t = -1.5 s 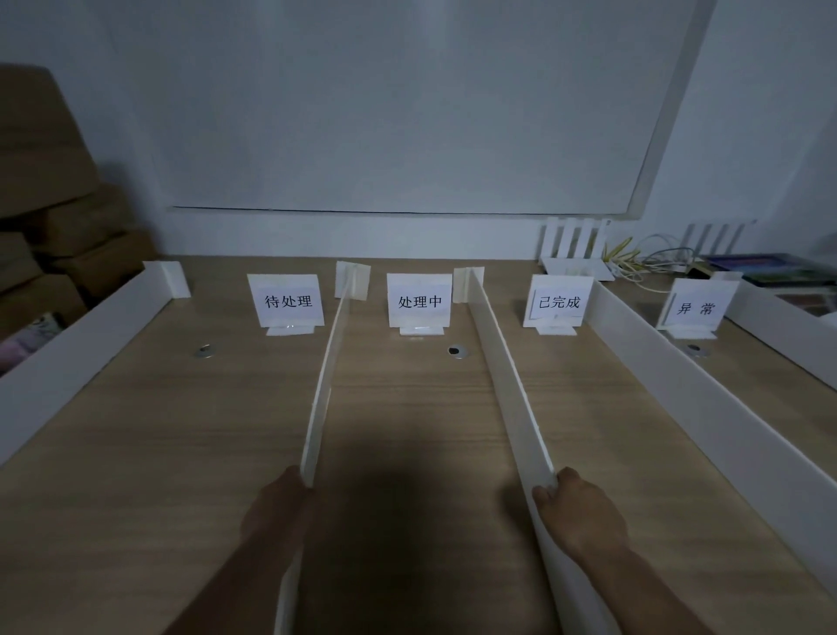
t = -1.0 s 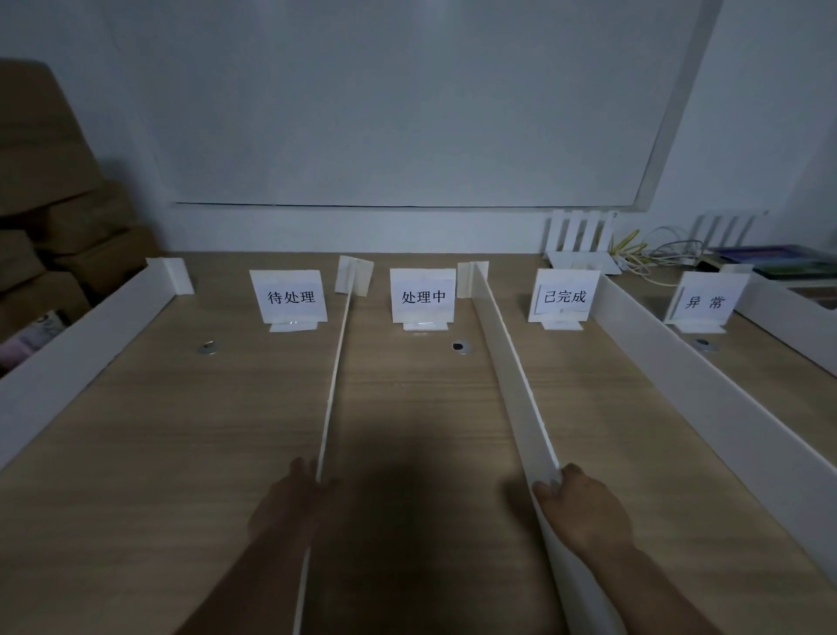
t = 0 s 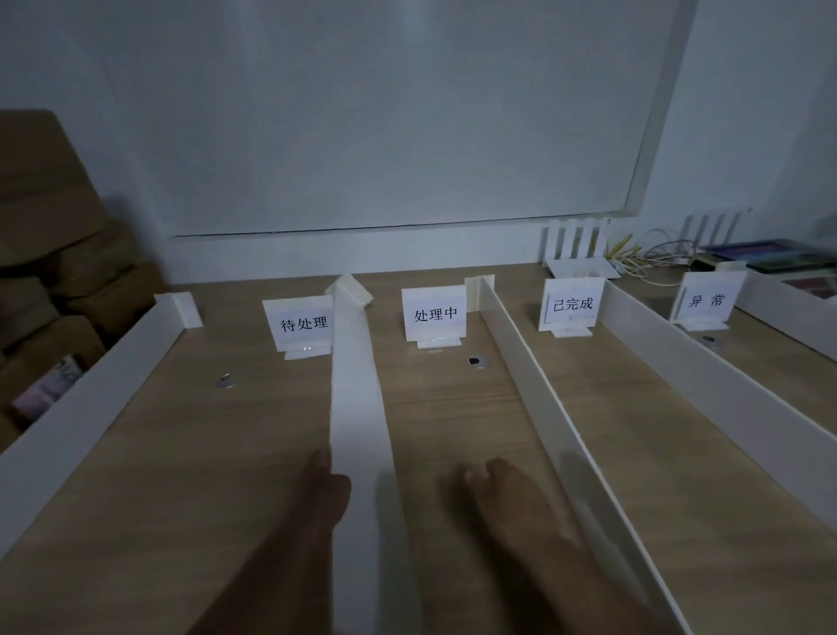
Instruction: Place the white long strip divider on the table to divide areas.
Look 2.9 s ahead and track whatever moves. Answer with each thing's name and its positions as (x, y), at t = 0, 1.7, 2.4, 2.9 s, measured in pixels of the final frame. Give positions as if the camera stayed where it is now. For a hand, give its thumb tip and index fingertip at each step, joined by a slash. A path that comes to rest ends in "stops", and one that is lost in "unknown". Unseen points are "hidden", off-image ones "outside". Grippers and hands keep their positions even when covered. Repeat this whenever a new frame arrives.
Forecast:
left hand: (340, 488)/(337, 456) (354, 490)/(329, 463) (359, 499)/(338, 457) (358, 460)/(316, 448)
right hand: (469, 465)/(481, 466) (586, 469)/(618, 467) (618, 504)/(618, 502) (590, 451)/(620, 443)

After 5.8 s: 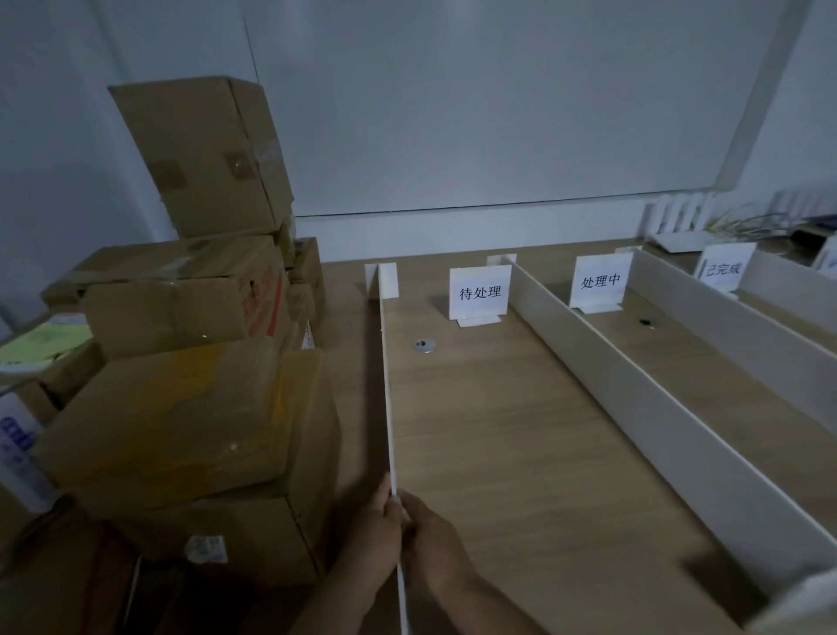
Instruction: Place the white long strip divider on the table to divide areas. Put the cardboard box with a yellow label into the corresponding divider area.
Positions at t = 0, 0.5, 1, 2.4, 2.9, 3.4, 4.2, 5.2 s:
white long strip divider: (621, 399) (621, 399) (621, 399) (627, 393) (612, 390) (603, 368) (520, 311) (520, 311)

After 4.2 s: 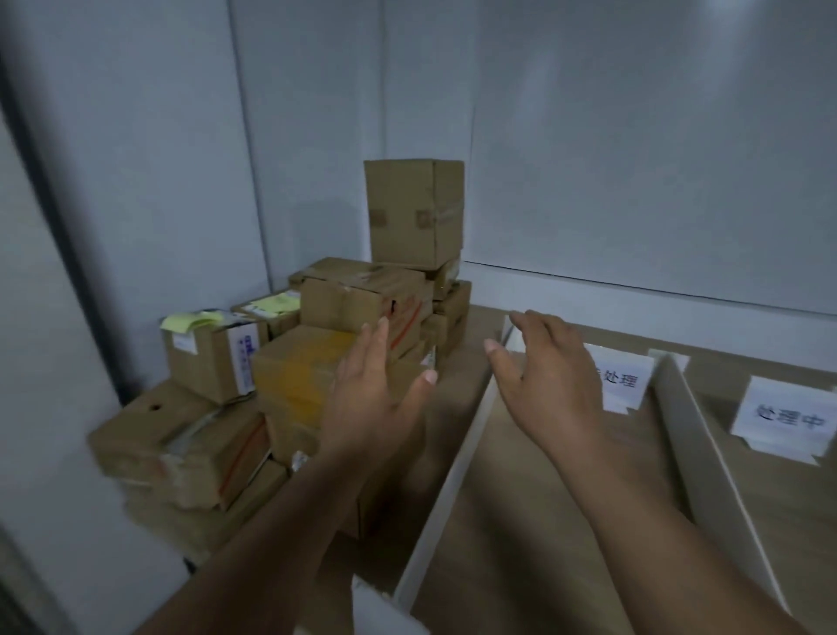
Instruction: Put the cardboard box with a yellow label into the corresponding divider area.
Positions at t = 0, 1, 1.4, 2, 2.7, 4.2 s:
small cardboard box with yellow label and blue-printed tape: (213, 354) (213, 354) (213, 354) (204, 350) (219, 352) (244, 289)
left hand: (433, 365)/(381, 308) (236, 393)/(211, 336) (123, 352)/(131, 318) (136, 305)/(134, 301) (156, 305)/(169, 309) (189, 313)/(163, 272)
right hand: (490, 338)/(514, 308) (280, 364)/(322, 335) (175, 349)/(227, 330) (177, 320)/(226, 322) (207, 324)/(220, 338) (254, 323)/(299, 301)

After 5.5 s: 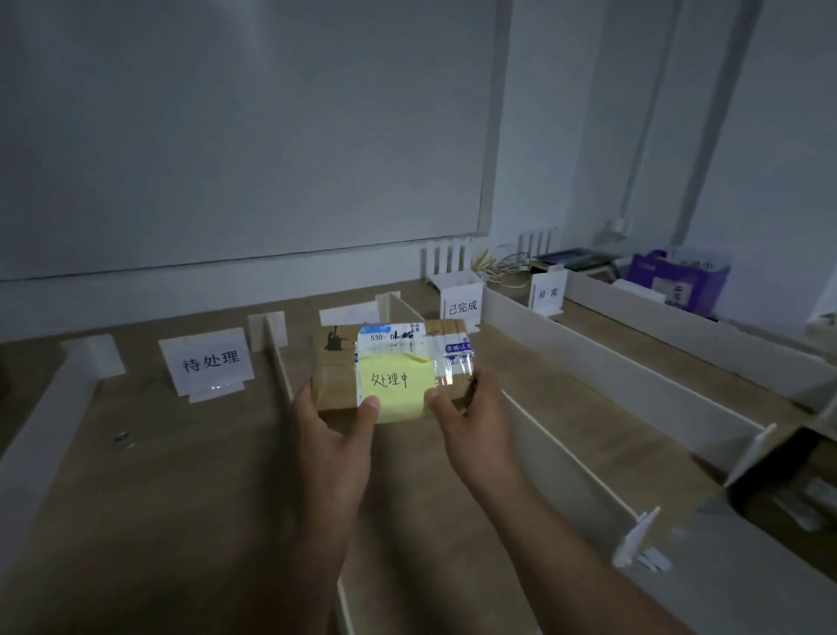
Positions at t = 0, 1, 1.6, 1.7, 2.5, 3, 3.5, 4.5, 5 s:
small cardboard box with yellow label and blue-printed tape: (392, 369) (355, 378) (329, 350) (329, 348) (331, 357) stops
left hand: (372, 399)/(317, 371) (351, 378)/(314, 381) (323, 351)/(287, 351) (323, 349)/(286, 350) (263, 361)/(231, 352) outside unknown
right hand: (430, 392)/(448, 368) (375, 376)/(386, 374) (348, 348)/(359, 344) (347, 346)/(359, 344) (305, 334)/(305, 331) outside unknown

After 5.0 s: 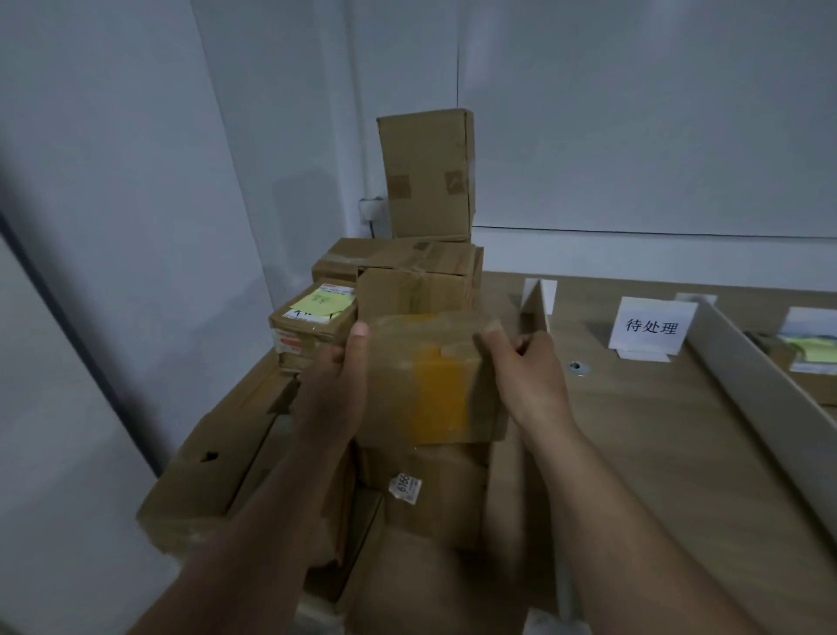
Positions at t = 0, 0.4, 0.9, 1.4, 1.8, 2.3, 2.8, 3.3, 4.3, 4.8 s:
cardboard box with yellow tape and yellow label: (429, 380) (434, 374) (432, 405) (436, 399) (422, 398) (406, 404) (469, 410) outside outside outside
left hand: (359, 324)/(372, 351) (369, 351)/(374, 345) (372, 375)/(369, 379) (379, 363)/(349, 381) (381, 375)/(378, 393) (377, 422)/(379, 421) (428, 479)/(416, 428) outside outside outside
right hand: (487, 325)/(499, 349) (500, 360)/(506, 341) (495, 380)/(509, 396) (515, 346)/(501, 356) (482, 362)/(483, 369) (456, 418)/(451, 419) (529, 487)/(536, 443) outside outside outside

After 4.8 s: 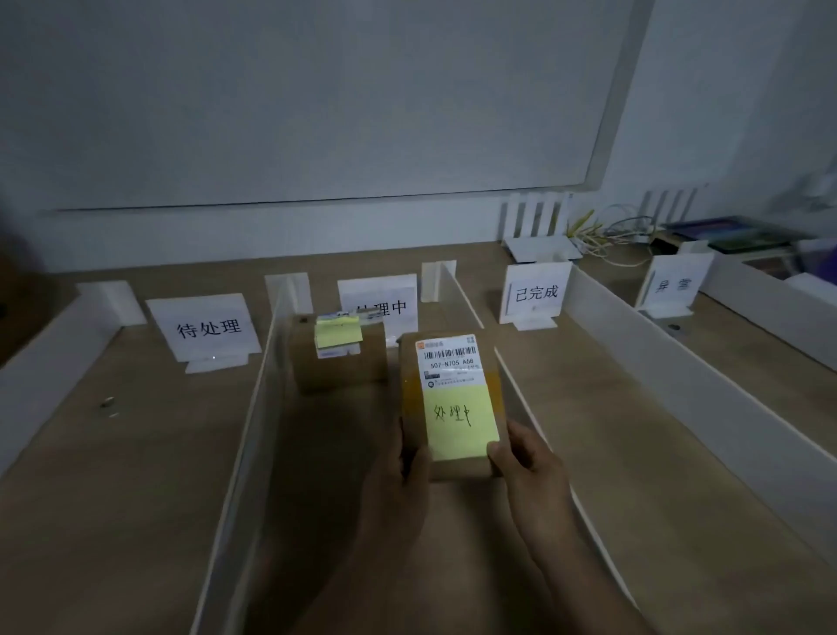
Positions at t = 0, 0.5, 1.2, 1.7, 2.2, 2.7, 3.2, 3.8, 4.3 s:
cardboard box with yellow tape and yellow label: (452, 403) (432, 376) (419, 335) (418, 347) (418, 347) hidden hidden hidden hidden
left hand: (431, 446)/(410, 417) (418, 395)/(400, 380) (406, 351)/(379, 358) (384, 370)/(370, 372) (117, 534)/(93, 512) unknown
right hand: (492, 445)/(487, 419) (457, 393)/(464, 386) (438, 345)/(444, 344) (424, 354)/(436, 342) (213, 493)/(222, 463) unknown

